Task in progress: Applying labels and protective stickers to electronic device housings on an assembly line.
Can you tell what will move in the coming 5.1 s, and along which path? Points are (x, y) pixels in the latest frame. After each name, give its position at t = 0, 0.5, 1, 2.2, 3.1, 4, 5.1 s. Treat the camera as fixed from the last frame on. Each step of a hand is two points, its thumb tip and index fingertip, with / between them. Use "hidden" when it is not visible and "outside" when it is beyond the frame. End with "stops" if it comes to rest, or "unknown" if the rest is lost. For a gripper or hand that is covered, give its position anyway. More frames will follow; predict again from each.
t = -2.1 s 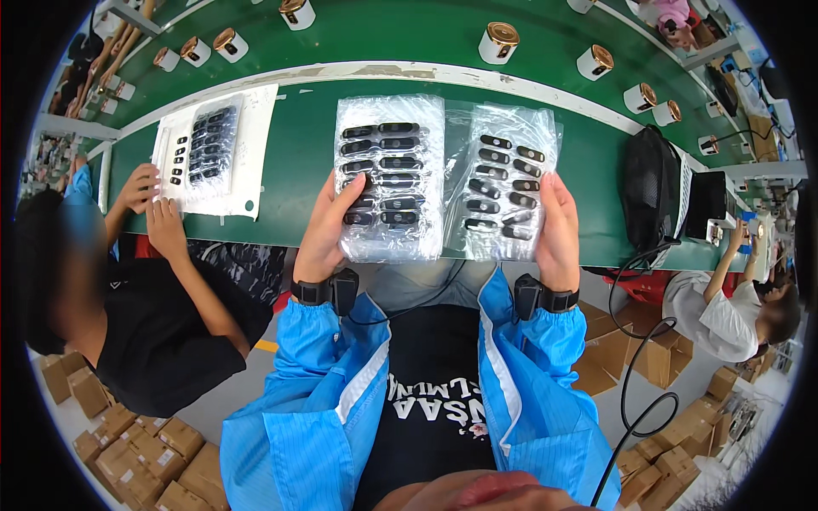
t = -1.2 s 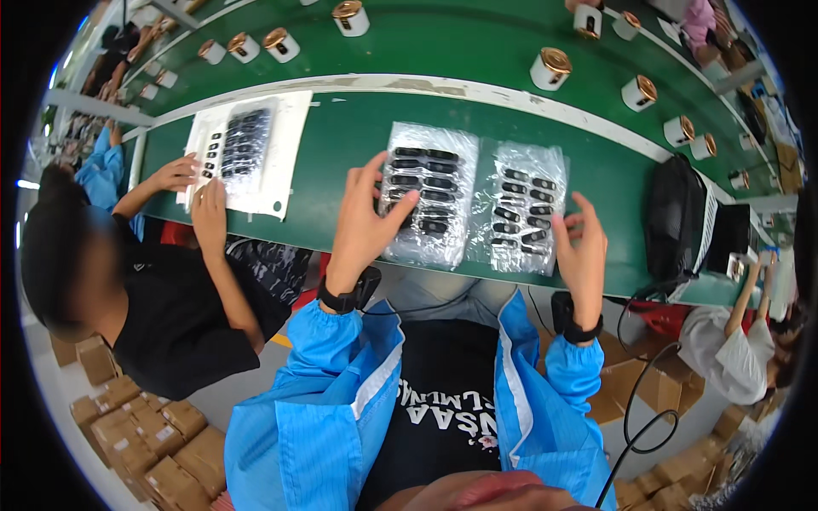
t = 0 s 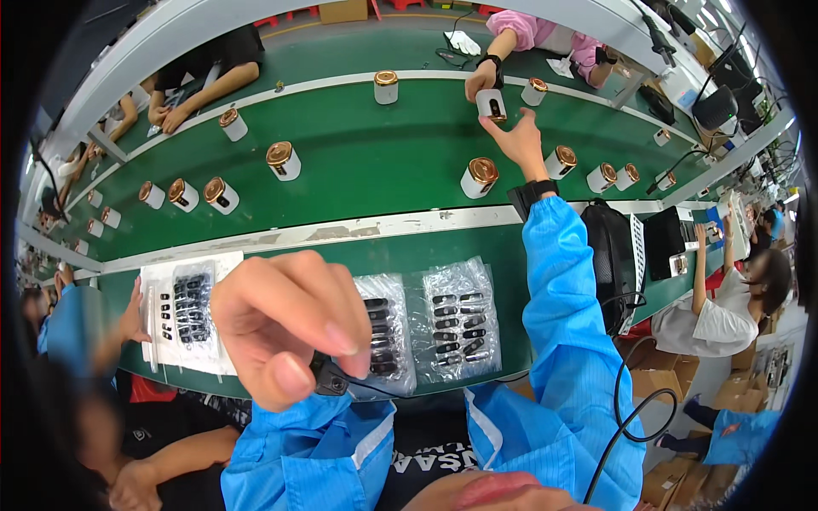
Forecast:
white device housing with gold top: (491, 106) (510, 103) (413, 230) (405, 202) (388, 203) (375, 204) (392, 195)
black oval panel: (495, 109) (514, 106) (433, 233) (432, 207) (412, 206) (396, 206) hidden
left hand: (281, 392)/(325, 329) (315, 242)/(342, 232) (403, 180)/(441, 173) (418, 181)/(418, 160) (403, 184)/(404, 165) (394, 183)/(395, 177) (405, 175)/(397, 169)
right hand: (483, 120)/(525, 110) (508, 120)/(528, 100) (456, 239)/(447, 181) (454, 190)/(451, 179) (437, 190)/(435, 179) (409, 201)/(414, 190) (420, 183)/(418, 174)

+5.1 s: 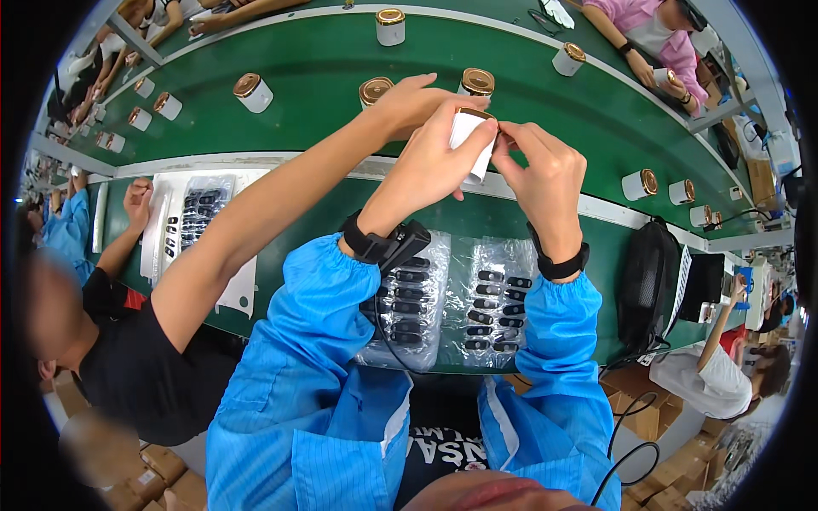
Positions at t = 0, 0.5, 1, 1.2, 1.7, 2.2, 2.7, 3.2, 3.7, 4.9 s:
white device housing with gold top: (472, 144) (480, 147) (480, 160) (478, 170) (477, 192) (448, 163) (448, 158) (459, 175) (431, 167) (477, 175)
black oval panel: hidden hidden (512, 175) (509, 188) (507, 219) (536, 221) (597, 222) hidden hidden hidden
left hand: (493, 126)/(479, 117) (507, 127)/(493, 114) (506, 145)/(511, 120) (507, 159)/(520, 130) (506, 191)/(525, 158) (483, 137)/(507, 108) (412, 58)/(544, 82) (431, 91)/(545, 112) (379, 84)/(528, 90) (489, 124)/(530, 95)
right hand: (503, 140)/(505, 130) (524, 144)/(530, 140) (542, 176)/(544, 166) (539, 192)/(544, 183) (536, 231)/(541, 220) (568, 238)/(575, 228) (622, 238)/(636, 226) (760, 214)/(773, 215) unknown

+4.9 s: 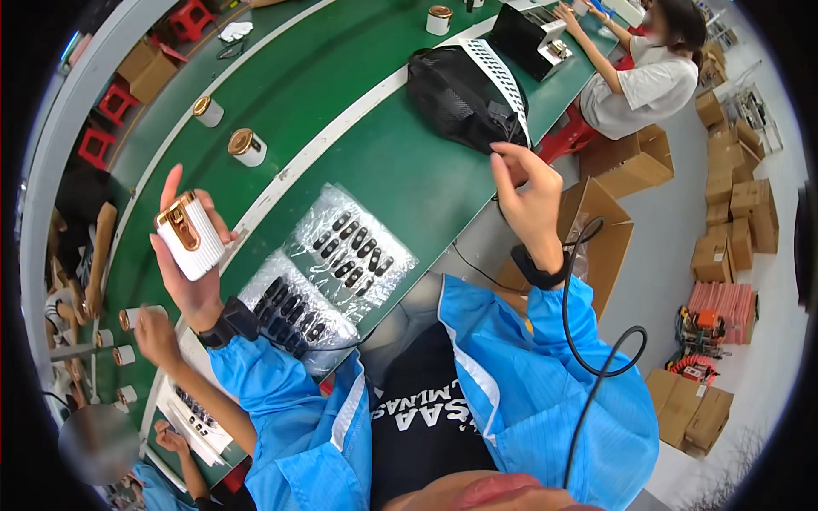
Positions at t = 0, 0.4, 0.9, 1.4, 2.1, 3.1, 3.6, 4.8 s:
white device housing with gold top: (190, 235) (258, 243) (348, 232) (371, 211) (394, 229) (364, 245) (365, 260) (378, 258)
long white sticker sheet: (498, 79) (501, 81) (514, 54) (415, 184) (414, 195) (415, 212) (398, 213) (416, 228)
left hand: (149, 231)/(180, 166) (220, 224)/(249, 180) (315, 196)/(355, 167) (361, 182)/(389, 174) (386, 199)/(407, 199) (348, 215)/(374, 191) (346, 235)/(383, 199) (354, 225)/(392, 199)
right hand: (497, 154)/(496, 145) (528, 141)/(536, 128) (564, 109)/(547, 105) (469, 241)/(461, 243) (483, 249)/(483, 233) (420, 192)/(414, 180) (406, 182)/(394, 167) (412, 191)/(404, 179)

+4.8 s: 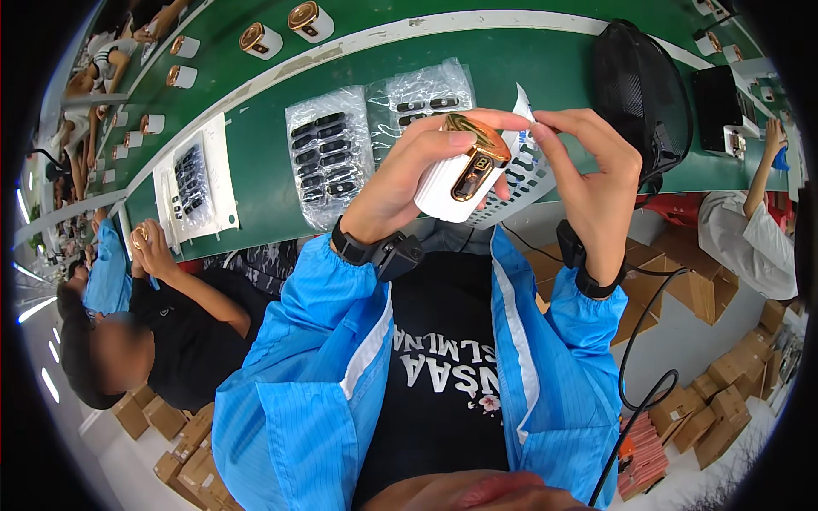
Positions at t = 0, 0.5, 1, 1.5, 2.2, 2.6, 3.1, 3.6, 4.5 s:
white device housing with gold top: (461, 170) (473, 177) (471, 187) (442, 164) (431, 168) (417, 164) (418, 190) (442, 203) (459, 204)
long white sticker sheet: (521, 172) (515, 191) (526, 189) (486, 141) (462, 115) (453, 126) (472, 119) (498, 162) (507, 161)
left hand: (468, 120)/(518, 124) (496, 154)/(527, 136) (503, 180)/(531, 145) (438, 128)/(483, 115) (424, 140)/(457, 119) (404, 133)/(449, 117) (398, 162)/(466, 129) (454, 211)/(488, 150) (482, 231)/(500, 161)
right hand: (544, 134)/(546, 117) (548, 140)/(553, 132) (550, 149)/(554, 142) (513, 16)/(522, 4) outside outside (482, 130)/(476, 109) (516, 162)/(517, 144) (531, 170)/(526, 154)

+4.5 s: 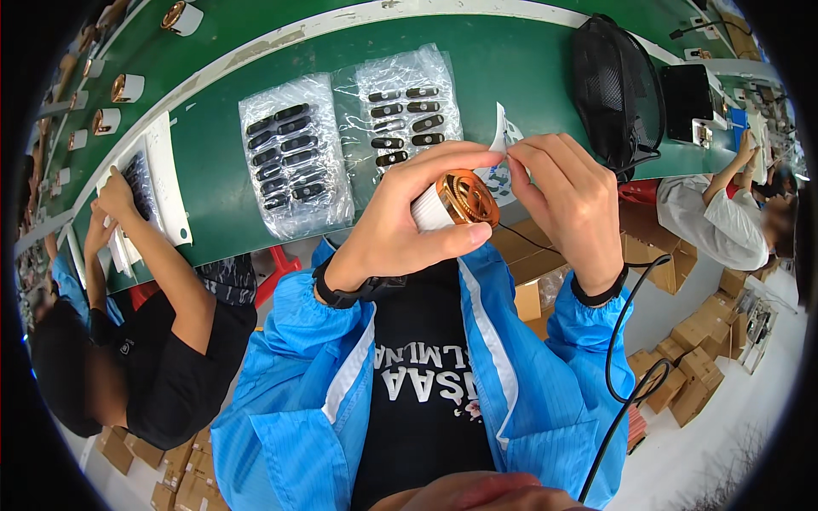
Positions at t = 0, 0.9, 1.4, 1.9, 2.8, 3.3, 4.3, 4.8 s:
white device housing with gold top: (454, 208) (458, 210) (467, 205) (468, 204) (514, 94) (474, 165) (406, 224) (396, 213)
long white sticker sheet: (502, 160) (504, 164) (512, 152) (521, 140) (508, 132) (503, 118) stops
small white cut-out adhesive sticker: hidden hidden hidden hidden (592, 102) (578, 139) (474, 153) (461, 161)
left hand: (484, 238)/(494, 160) (489, 239)/(502, 165) (498, 224)/(506, 156) (497, 208)/(503, 143) (542, 81)/(525, 79) (482, 99)/(531, 120) (383, 185)/(462, 159) (371, 174)/(439, 149)
right hand: (524, 168)/(523, 154) (524, 168)/(525, 155) (528, 150)/(535, 146) (541, 136)/(544, 133) (616, 108)/(602, 101) (597, 143)/(602, 142) (481, 180)/(473, 188) (482, 177)/(479, 188)

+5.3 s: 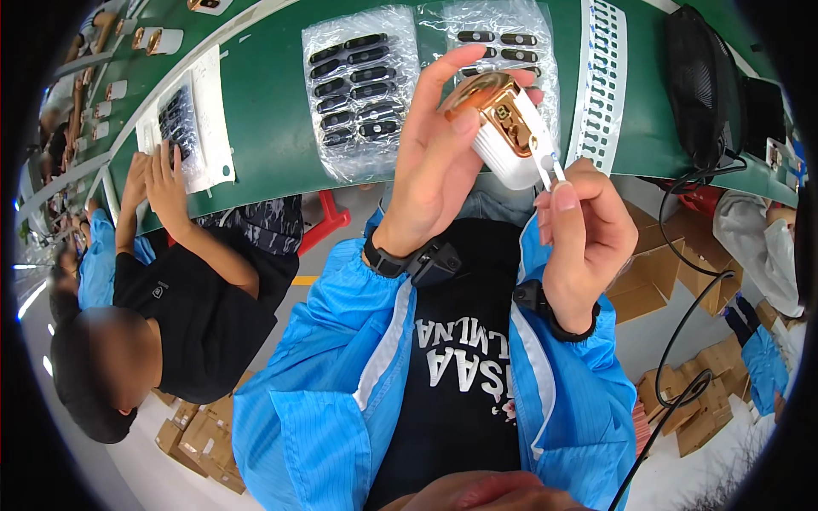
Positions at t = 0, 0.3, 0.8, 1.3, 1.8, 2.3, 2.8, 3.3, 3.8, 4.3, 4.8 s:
white device housing with gold top: (502, 130) (507, 142) (501, 139) (500, 139) (501, 139) (500, 138) (501, 139) (499, 139) (495, 138) (481, 138) (479, 131)
small white cut-out adhesive sticker: (550, 170) (524, 158) (523, 165) (524, 168) (526, 168) (525, 166) (523, 167) (521, 168) (520, 172) (500, 149) (481, 130)
left hand: (461, 101)/(479, 43) (469, 126)/(493, 56) (492, 156)/(496, 54) (499, 168)/(496, 55) (504, 168)/(499, 56) (503, 167)/(501, 56) (513, 167)/(504, 60) (524, 159)/(501, 63) (527, 166)/(491, 59) (524, 174)/(472, 62) (470, 97)/(465, 42)
right hand: (547, 186)/(544, 199) (532, 192)/(543, 204) (528, 193)/(542, 203) (530, 196)/(543, 205) (530, 196)/(543, 205) (528, 193)/(545, 204) (527, 193)/(542, 204) (520, 189)/(535, 203) (522, 191)/(537, 202) (518, 186)/(530, 198) (532, 190)/(539, 198)

